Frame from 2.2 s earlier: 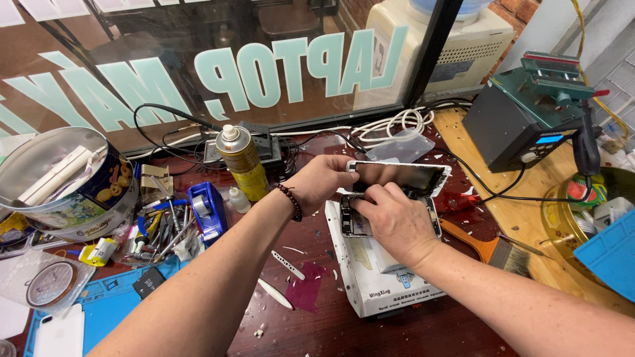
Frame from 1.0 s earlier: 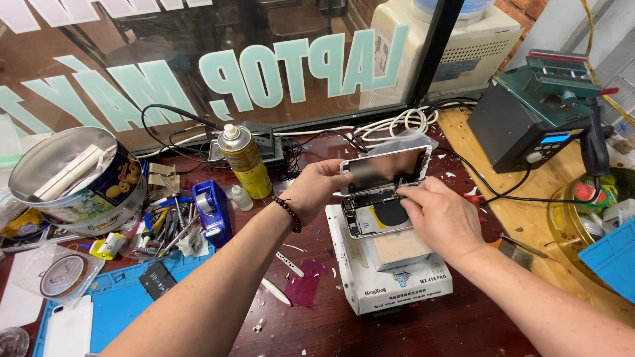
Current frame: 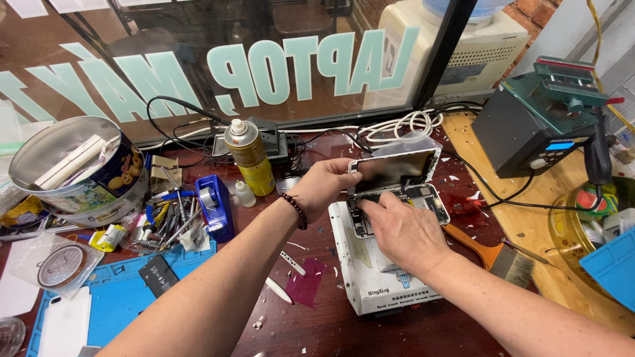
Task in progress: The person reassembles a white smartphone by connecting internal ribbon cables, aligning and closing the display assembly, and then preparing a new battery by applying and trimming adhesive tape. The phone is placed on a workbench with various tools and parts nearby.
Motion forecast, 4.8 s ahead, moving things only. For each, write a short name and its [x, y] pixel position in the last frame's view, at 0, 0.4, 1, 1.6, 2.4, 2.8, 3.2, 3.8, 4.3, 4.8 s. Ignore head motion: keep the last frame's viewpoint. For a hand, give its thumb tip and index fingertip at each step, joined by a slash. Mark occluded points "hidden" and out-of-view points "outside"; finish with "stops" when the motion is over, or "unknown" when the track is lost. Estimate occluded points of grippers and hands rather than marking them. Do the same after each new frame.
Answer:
white smartphone with hinged-open display: [394, 172] [394, 173] [395, 179] [392, 179] [406, 205] [396, 203] stops
black phone battery: [160, 277] [160, 277] [160, 277] [160, 277] [160, 277] [160, 277] [160, 277] [139, 283] [100, 252] [234, 222]
left hand: [359, 175]/[365, 173] [359, 178]/[368, 171] [367, 168]/[369, 173] [368, 170]/[370, 182] [386, 235]/[391, 203] [350, 199]/[343, 195] [150, 256]/[147, 253] [155, 269]/[125, 269] [102, 256]/[108, 246] [214, 206]/[228, 202]
right hand: [371, 217]/[364, 207] [408, 185]/[411, 182] [429, 165]/[421, 154] [431, 168]/[423, 158] [448, 227]/[441, 211] [399, 197]/[396, 190] [272, 239]/[268, 234] [221, 263]/[223, 258] [207, 248]/[205, 246] [273, 218]/[269, 220]

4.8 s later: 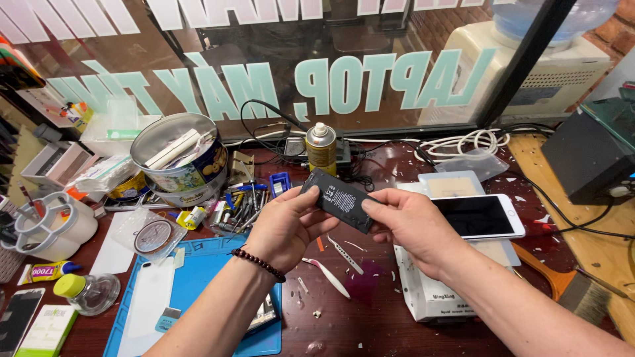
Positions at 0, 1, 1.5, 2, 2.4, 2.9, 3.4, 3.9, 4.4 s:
black phone battery: [339, 200] [333, 216] [306, 209] [314, 204] [317, 200] [302, 201] [275, 208] [212, 227] [182, 238]
left hand: [314, 189]/[323, 188] [315, 207]/[317, 203] [283, 210]/[294, 201] [287, 211]/[299, 204] [282, 210]/[301, 199] [281, 214]/[286, 207] [264, 221]/[271, 215] [208, 226]/[214, 226] [180, 236]/[186, 237]
right hand: [365, 205]/[357, 208] [360, 215]/[350, 218] [343, 202]/[333, 210] [344, 196]/[335, 202] [349, 192]/[340, 197] [335, 193]/[325, 198] [316, 195]/[305, 205] [255, 218]/[255, 227] [223, 220]/[221, 226]

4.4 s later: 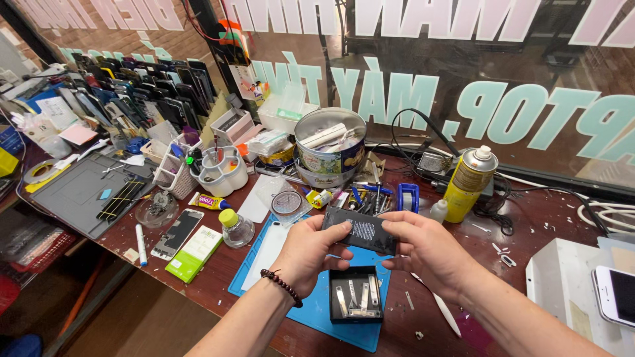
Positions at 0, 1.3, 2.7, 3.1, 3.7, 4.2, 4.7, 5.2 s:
black phone battery: [360, 230] [257, 213] [71, 143] [59, 142] [72, 137] [96, 142] [191, 241] [308, 355]
black adhesive tape roll with yellow core: [42, 171] [42, 171] [42, 171] [35, 169] [47, 144] [89, 138] [147, 227] [241, 279]
left hand: [347, 226]/[349, 228] [246, 200]/[253, 201] [60, 135]/[74, 145] [45, 164]/[50, 163] [37, 137]/[35, 146] [58, 103]/[59, 120] [125, 189]/[162, 194] [226, 243]/[271, 243]
right hand: [387, 225]/[380, 230] [257, 212]/[261, 222] [65, 142]/[70, 143] [54, 141]/[60, 143] [65, 138]/[70, 142] [91, 138]/[97, 144] [180, 236]/[187, 245] [304, 340]/[309, 339]

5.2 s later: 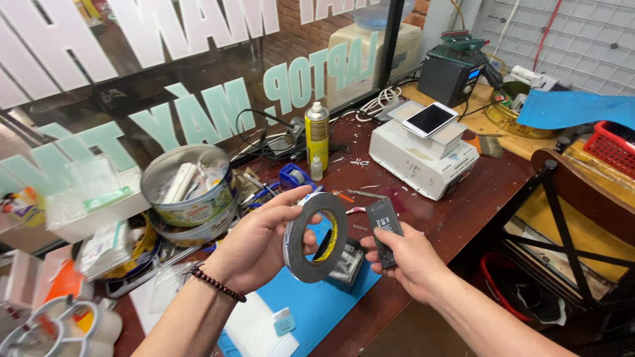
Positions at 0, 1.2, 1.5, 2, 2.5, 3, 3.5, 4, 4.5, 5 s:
black phone battery: [386, 231] [414, 146] [401, 138] [368, 162] [348, 182] [356, 195] [360, 206] [362, 197] stops
black adhesive tape roll with yellow core: [316, 237] [370, 148] [363, 175] [315, 174] [302, 193] [300, 234] [290, 247] [298, 244] stops
left hand: [296, 205]/[312, 187] [371, 115]/[364, 115] [361, 138]/[351, 137] [318, 140]/[303, 140] [322, 189]/[303, 173] [335, 218]/[315, 206] [320, 233]/[297, 219] [369, 143]/[356, 134] [440, 118]/[424, 98] [441, 114]/[427, 99]
right hand: [377, 227]/[373, 231] [410, 161]/[400, 162] [398, 153]/[391, 157] [372, 173]/[363, 175] [354, 189]/[348, 192] [363, 201]/[357, 204] [358, 206]/[353, 211] [390, 122]/[382, 122] [455, 96]/[445, 91] [455, 92]/[446, 92]

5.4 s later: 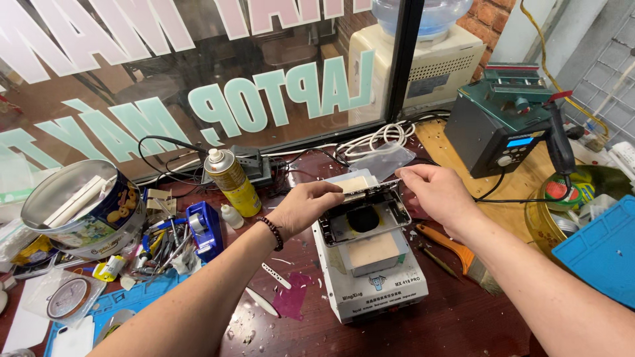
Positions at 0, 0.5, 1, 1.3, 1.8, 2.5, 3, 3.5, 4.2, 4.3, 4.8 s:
white smartphone with hinged-open display: [363, 195] [366, 193] [365, 197] [367, 204] [366, 209] [375, 201] stops
black phone battery: [130, 343] [130, 343] [130, 343] [130, 343] [130, 343] [130, 343] [130, 343] [130, 343] [160, 330] [161, 329] [299, 210]
black adhesive tape roll with yellow core: [117, 324] [117, 324] [117, 324] [117, 324] [117, 324] [113, 344] [118, 311] [142, 307] outside outside [228, 311]
left hand: [340, 198]/[341, 194] [337, 192]/[340, 194] [339, 199]/[341, 199] [345, 229]/[344, 195] [345, 241]/[343, 198] [133, 316]/[126, 312] [126, 313]/[106, 320] [148, 268]/[163, 251] [114, 316]/[123, 321] [110, 314]/[121, 319] [218, 249]/[234, 255]
right hand: [404, 174]/[395, 178] [408, 202]/[404, 198] [408, 228]/[391, 220] [429, 215]/[425, 207] [406, 199]/[400, 189] [224, 279]/[225, 277] [143, 287]/[146, 278] [161, 247]/[167, 248] [186, 315]/[192, 308] [182, 312]/[186, 308] [347, 213]/[348, 208]

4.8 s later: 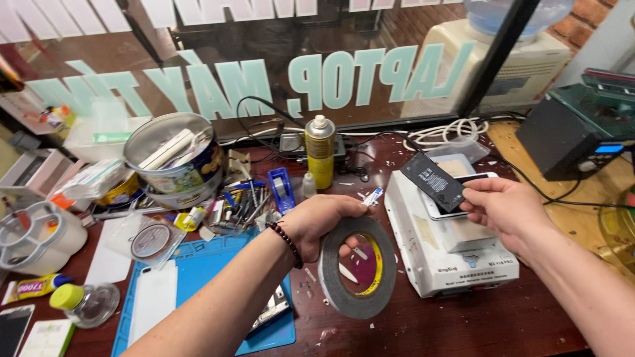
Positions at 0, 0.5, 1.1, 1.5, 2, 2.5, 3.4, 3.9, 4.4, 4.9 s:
black phone battery: [434, 181] [445, 188] [394, 188] [380, 182] [378, 179] [386, 175] [376, 183] [352, 151] [282, 153] [265, 217]
black adhesive tape roll with yellow core: [358, 267] [546, 270] [479, 263] [455, 255] [447, 244] [440, 246] [426, 256] [396, 234] [297, 224] [212, 274]
left hand: [363, 207]/[373, 214] [463, 224]/[460, 232] [420, 214]/[420, 226] [410, 206]/[407, 219] [407, 200]/[402, 213] [406, 204]/[402, 219] [399, 205]/[395, 221] [370, 193]/[365, 196] [302, 179]/[302, 188] [271, 241]/[274, 245]
right hand: [465, 193]/[463, 189] [484, 202]/[466, 196] [433, 204]/[416, 193] [421, 199]/[404, 187] [414, 196]/[398, 176] [418, 184]/[407, 172] [410, 194]/[399, 186] [377, 168]/[367, 164] [337, 174]/[328, 175] [294, 218]/[291, 221]

